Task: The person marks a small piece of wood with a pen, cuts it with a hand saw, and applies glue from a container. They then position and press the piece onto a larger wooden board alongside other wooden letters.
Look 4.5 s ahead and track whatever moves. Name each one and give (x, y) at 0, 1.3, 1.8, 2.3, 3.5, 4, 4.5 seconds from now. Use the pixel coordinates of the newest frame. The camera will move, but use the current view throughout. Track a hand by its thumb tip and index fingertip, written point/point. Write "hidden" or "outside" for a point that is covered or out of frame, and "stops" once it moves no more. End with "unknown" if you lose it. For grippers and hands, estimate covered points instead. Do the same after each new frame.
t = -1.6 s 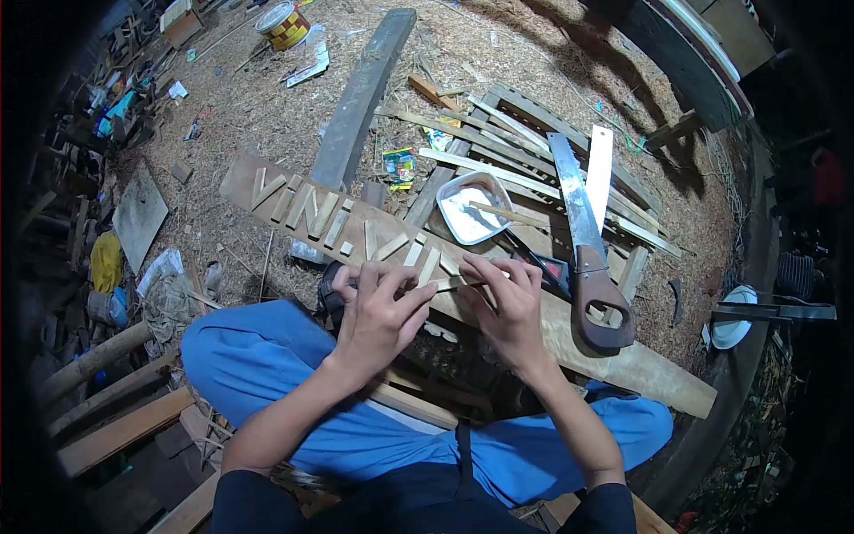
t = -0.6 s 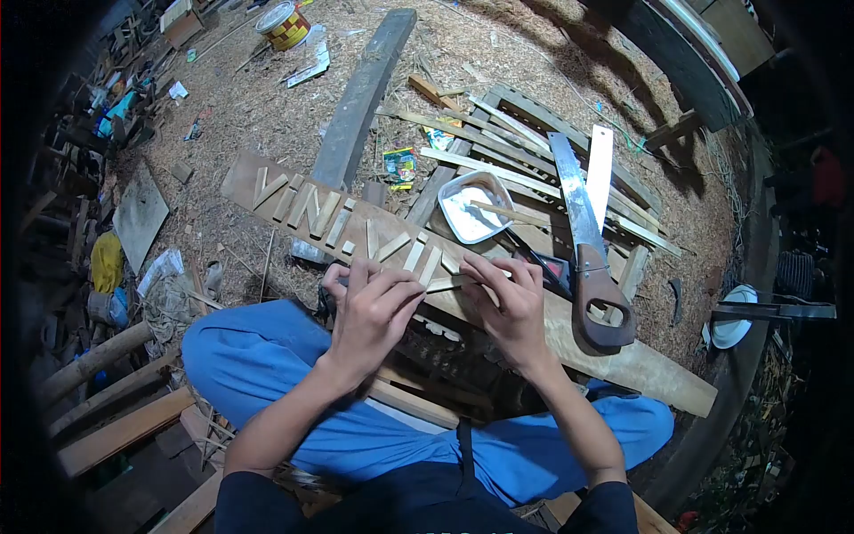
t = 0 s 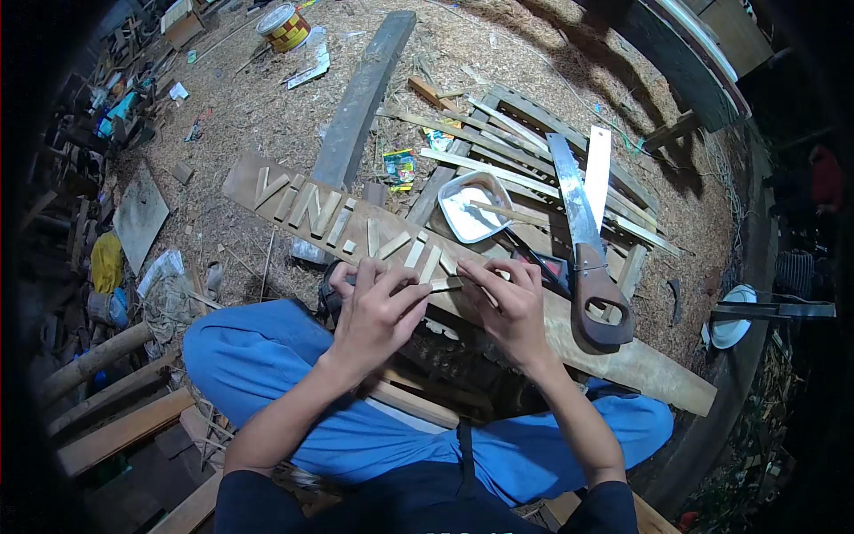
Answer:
left hand: (421, 303)/(427, 289) (421, 286)/(429, 263) (442, 265)/(443, 252) stops

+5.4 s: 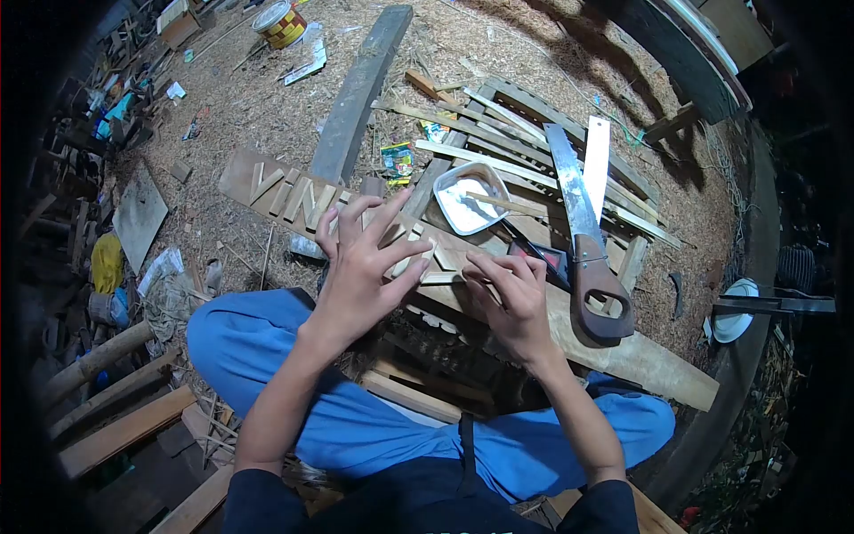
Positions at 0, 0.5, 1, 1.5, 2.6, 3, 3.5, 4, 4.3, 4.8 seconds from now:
left hand: (420, 263)/(426, 245) (417, 293)/(416, 270) (414, 293)/(410, 275) stops

